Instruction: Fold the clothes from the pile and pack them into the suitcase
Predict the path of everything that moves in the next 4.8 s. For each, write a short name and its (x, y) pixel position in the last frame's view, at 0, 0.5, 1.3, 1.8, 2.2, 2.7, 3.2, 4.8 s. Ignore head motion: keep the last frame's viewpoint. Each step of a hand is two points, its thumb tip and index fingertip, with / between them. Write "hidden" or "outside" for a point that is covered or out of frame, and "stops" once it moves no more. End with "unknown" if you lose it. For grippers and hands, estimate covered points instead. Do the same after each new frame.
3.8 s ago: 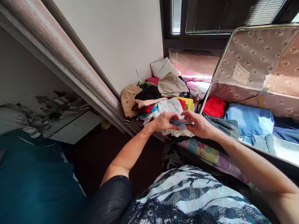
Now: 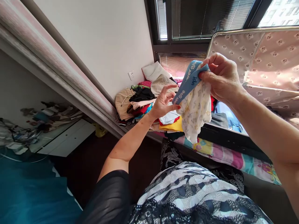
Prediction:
patterned white underwear with blue waistband: (194, 100) (176, 84) (168, 88) (167, 113) (165, 108) (165, 107) (153, 89) hidden
left hand: (183, 108)/(181, 91) (163, 81)/(153, 85) (158, 96)/(154, 95) (164, 127)/(163, 127) (157, 109)/(153, 103) (156, 112)/(161, 110) (164, 98)/(165, 94) (160, 114)/(159, 112)
right hand: (194, 73)/(204, 68) (198, 77)/(197, 64) (183, 86)/(184, 86) (183, 111)/(182, 112) (169, 98)/(170, 94) (168, 110)/(171, 113) (156, 89)/(158, 85) unknown

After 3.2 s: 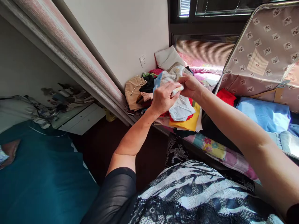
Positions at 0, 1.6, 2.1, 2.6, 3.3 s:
patterned white underwear with blue waistband: (169, 81) hidden (254, 82) (238, 91) (224, 98)
pale blue-white folded garment: (181, 110) hidden (253, 91) (237, 98) (223, 104)
red folded garment: (190, 108) (190, 108) (190, 108) (190, 108) (190, 98)
left hand: (182, 93)/(183, 89) (171, 109)/(171, 107) (173, 111)/(171, 108) (172, 110)/(169, 109) (182, 102)/(180, 99)

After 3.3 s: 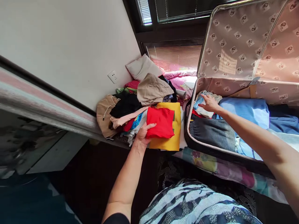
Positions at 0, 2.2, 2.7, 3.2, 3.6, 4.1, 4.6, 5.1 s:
red folded garment: (160, 123) (205, 103) (207, 105) (205, 113) stops
left hand: (157, 122)/(157, 117) (148, 142)/(149, 137) (152, 140)/(151, 138) (160, 138)/(155, 136) (151, 136)/(146, 131) (135, 113)/(133, 102) (129, 102)/(128, 100) (140, 120)/(135, 104)
right hand: (197, 105)/(199, 96) (209, 101)/(219, 99) (196, 105)/(199, 102) (199, 109)/(199, 101) (189, 135)/(186, 125) (188, 137)/(186, 128) stops

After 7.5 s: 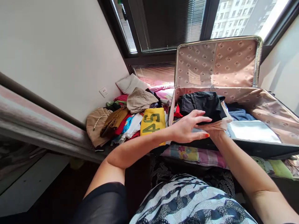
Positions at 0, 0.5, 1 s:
stack of black and peach garments: (203, 109) (186, 106) (181, 105)
left hand: (213, 137)/(216, 123) (150, 134)/(154, 132) (140, 143)/(143, 143)

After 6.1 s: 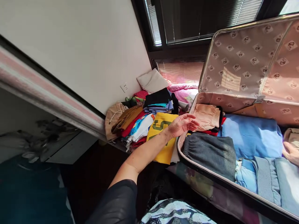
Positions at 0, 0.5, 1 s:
beige folded garment: outside (290, 146) (290, 146)
left hand: (191, 121)/(194, 120) (161, 109)/(158, 96) (159, 105)/(161, 97)

